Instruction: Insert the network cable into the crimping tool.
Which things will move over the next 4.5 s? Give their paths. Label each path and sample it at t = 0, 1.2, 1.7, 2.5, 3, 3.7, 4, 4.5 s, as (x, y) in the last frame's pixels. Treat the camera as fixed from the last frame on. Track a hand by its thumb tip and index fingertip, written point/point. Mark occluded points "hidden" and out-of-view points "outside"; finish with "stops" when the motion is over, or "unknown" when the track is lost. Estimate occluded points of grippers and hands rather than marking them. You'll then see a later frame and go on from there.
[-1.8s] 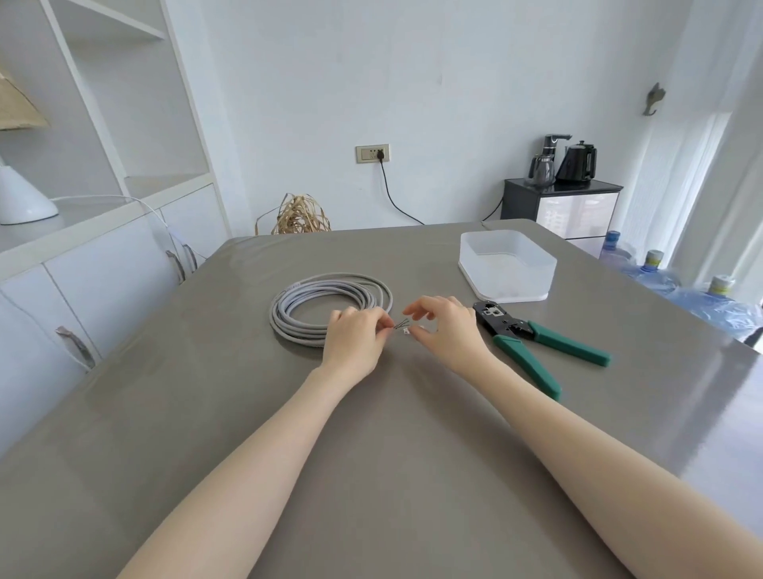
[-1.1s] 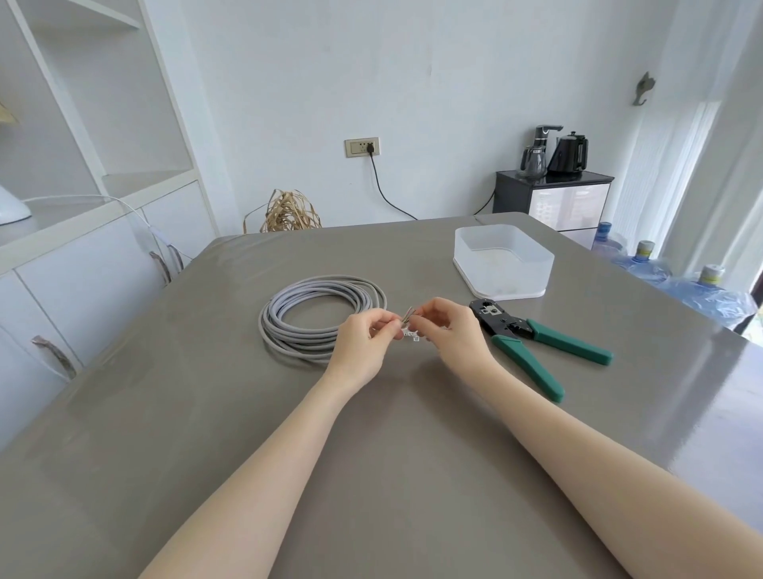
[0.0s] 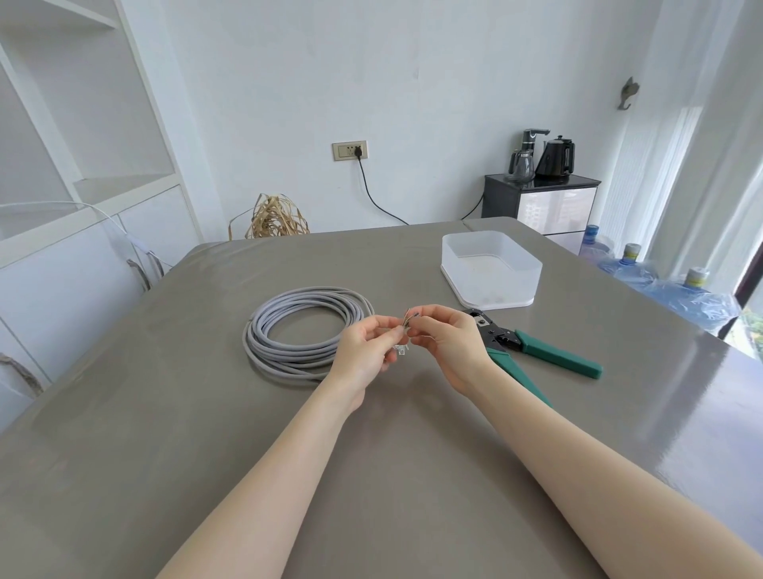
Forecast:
green-handled crimping tool: (503, 343) (503, 343) (503, 343) (503, 343) (500, 341) (478, 343) (453, 313) (439, 295)
left hand: (402, 328)/(406, 327) (407, 334)/(408, 339) (410, 335)/(409, 337) (403, 333)/(411, 332) (392, 344)/(406, 334) (384, 338)/(399, 329) (399, 320)/(406, 322) (436, 334)/(425, 327)
right hand: (409, 325)/(405, 320) (403, 337)/(401, 319) (415, 323)/(417, 316) (427, 316)/(435, 309) (466, 346)/(492, 332) (451, 344)/(486, 343) (433, 307)/(453, 326) (440, 262)/(422, 304)

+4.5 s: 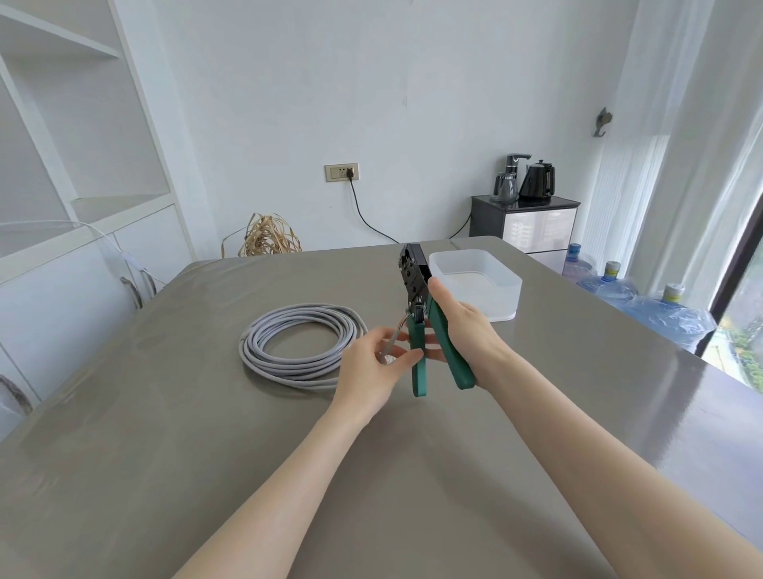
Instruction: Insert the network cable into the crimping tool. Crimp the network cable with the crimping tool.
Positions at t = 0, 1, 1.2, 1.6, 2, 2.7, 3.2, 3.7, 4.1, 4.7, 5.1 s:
green-handled crimping tool: (423, 308) (413, 315) (412, 314) (415, 313) (413, 313) (405, 316) stops
left hand: (421, 346)/(411, 339) (399, 339)/(393, 346) (382, 332)/(387, 345) (393, 318)/(402, 337) (395, 308)/(401, 332) (384, 305)/(395, 334) (387, 308)/(387, 333) (393, 306)/(385, 315) (392, 308)/(399, 318) stops
right hand: (424, 278)/(408, 317) (399, 360)/(399, 355) (399, 329)/(402, 348) (425, 364)/(405, 348) (431, 368)/(406, 348) (420, 362)/(403, 349) (422, 364)/(404, 348) (429, 366)/(402, 352) (393, 363)/(399, 358) (391, 363)/(400, 358) (389, 365)/(407, 362)

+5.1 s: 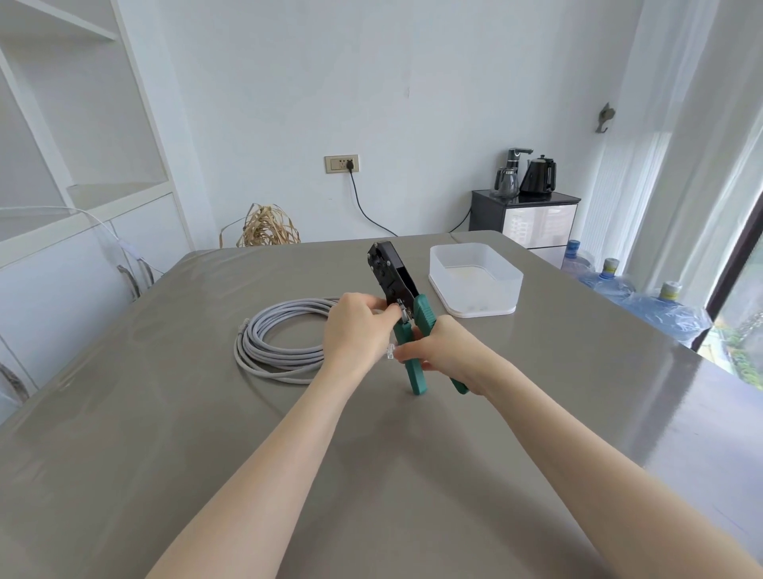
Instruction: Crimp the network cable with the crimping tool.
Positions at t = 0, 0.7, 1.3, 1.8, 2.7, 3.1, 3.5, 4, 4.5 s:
green-handled crimping tool: (409, 308) (401, 314) (402, 308) (401, 306) (400, 306) (400, 307) (398, 311) (394, 314) (389, 312)
left hand: (395, 300)/(399, 307) (384, 303)/(386, 332) (383, 307)/(384, 311) (383, 304)/(383, 307) (383, 302)/(376, 320) (383, 304)/(382, 314) (383, 306)/(381, 317) (380, 313)/(378, 312) (373, 312)/(373, 314)
right hand: (390, 356)/(408, 353) (382, 341)/(398, 351) (393, 348)/(399, 345) (396, 348)/(398, 350) (390, 347)/(395, 346) (391, 349)/(397, 346) (383, 344)/(396, 349) (377, 343)/(393, 352) (384, 350)/(391, 350)

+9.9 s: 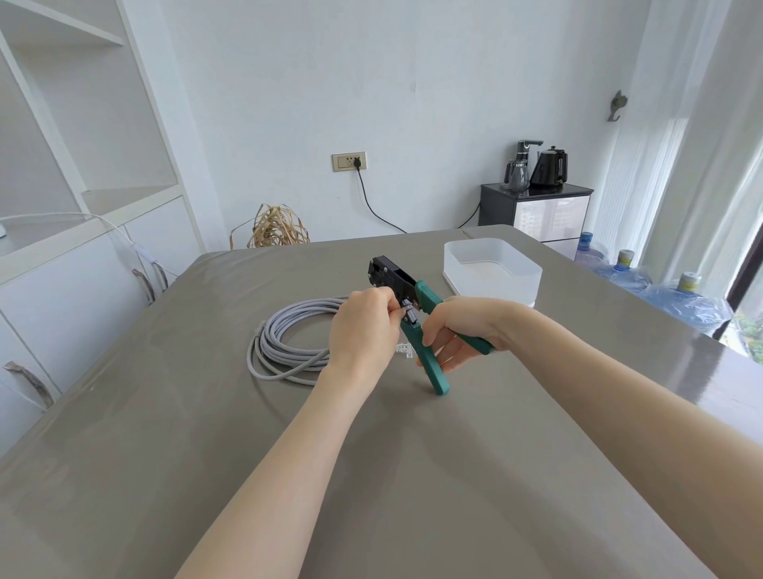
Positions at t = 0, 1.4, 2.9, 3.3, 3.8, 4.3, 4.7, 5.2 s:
left hand: (400, 303)/(398, 308) (406, 306)/(405, 327) (401, 308)/(401, 308) (400, 302)/(395, 305) (401, 305)/(400, 315) (404, 307)/(405, 328) (403, 312)/(401, 332) (395, 312)/(396, 333)
right hand: (428, 344)/(423, 347) (435, 349)/(422, 348) (408, 346)/(420, 348) (416, 349)/(418, 348) (424, 349)/(421, 349) (429, 352)/(424, 352) (421, 350)/(420, 348) (399, 345)/(416, 350)

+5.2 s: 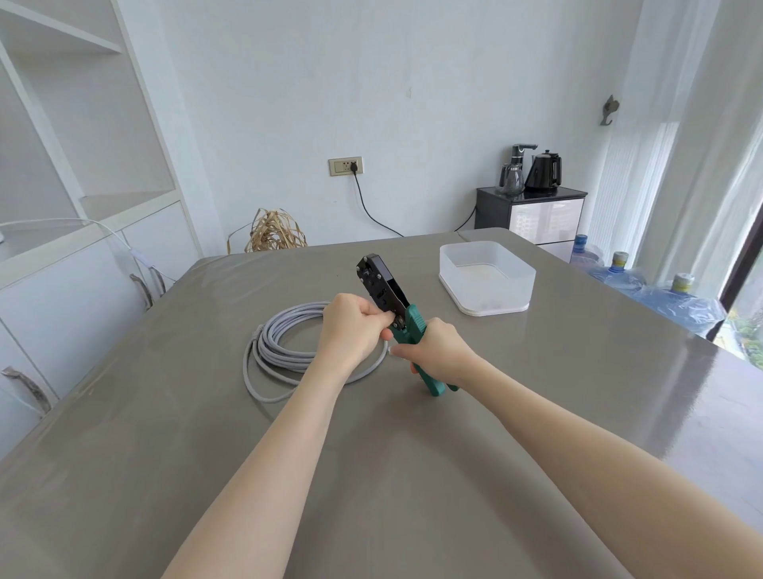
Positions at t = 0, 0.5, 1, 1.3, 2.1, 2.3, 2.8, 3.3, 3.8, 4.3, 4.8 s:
green-handled crimping tool: (405, 318) (406, 317) (407, 314) (406, 310) (404, 317) (404, 318) (406, 314) (419, 308) (417, 309) (412, 312) (404, 319)
left hand: (391, 314)/(392, 335) (389, 313)/(388, 313) (390, 308)/(385, 316) (390, 309)/(386, 319) (390, 315)/(388, 328) (390, 313)/(389, 327) (394, 315)/(389, 316) (405, 308)/(401, 314) (401, 308)/(401, 323) (396, 310)/(398, 330) (389, 315)/(390, 334)
right hand: (395, 347)/(412, 351) (396, 348)/(412, 350) (406, 350)/(410, 352) (412, 350)/(412, 351) (396, 351)/(410, 352) (395, 349)/(412, 350) (400, 351)/(411, 349) (417, 350)/(417, 349) (417, 351)/(417, 349) (409, 351)/(414, 349) (397, 347)/(412, 351)

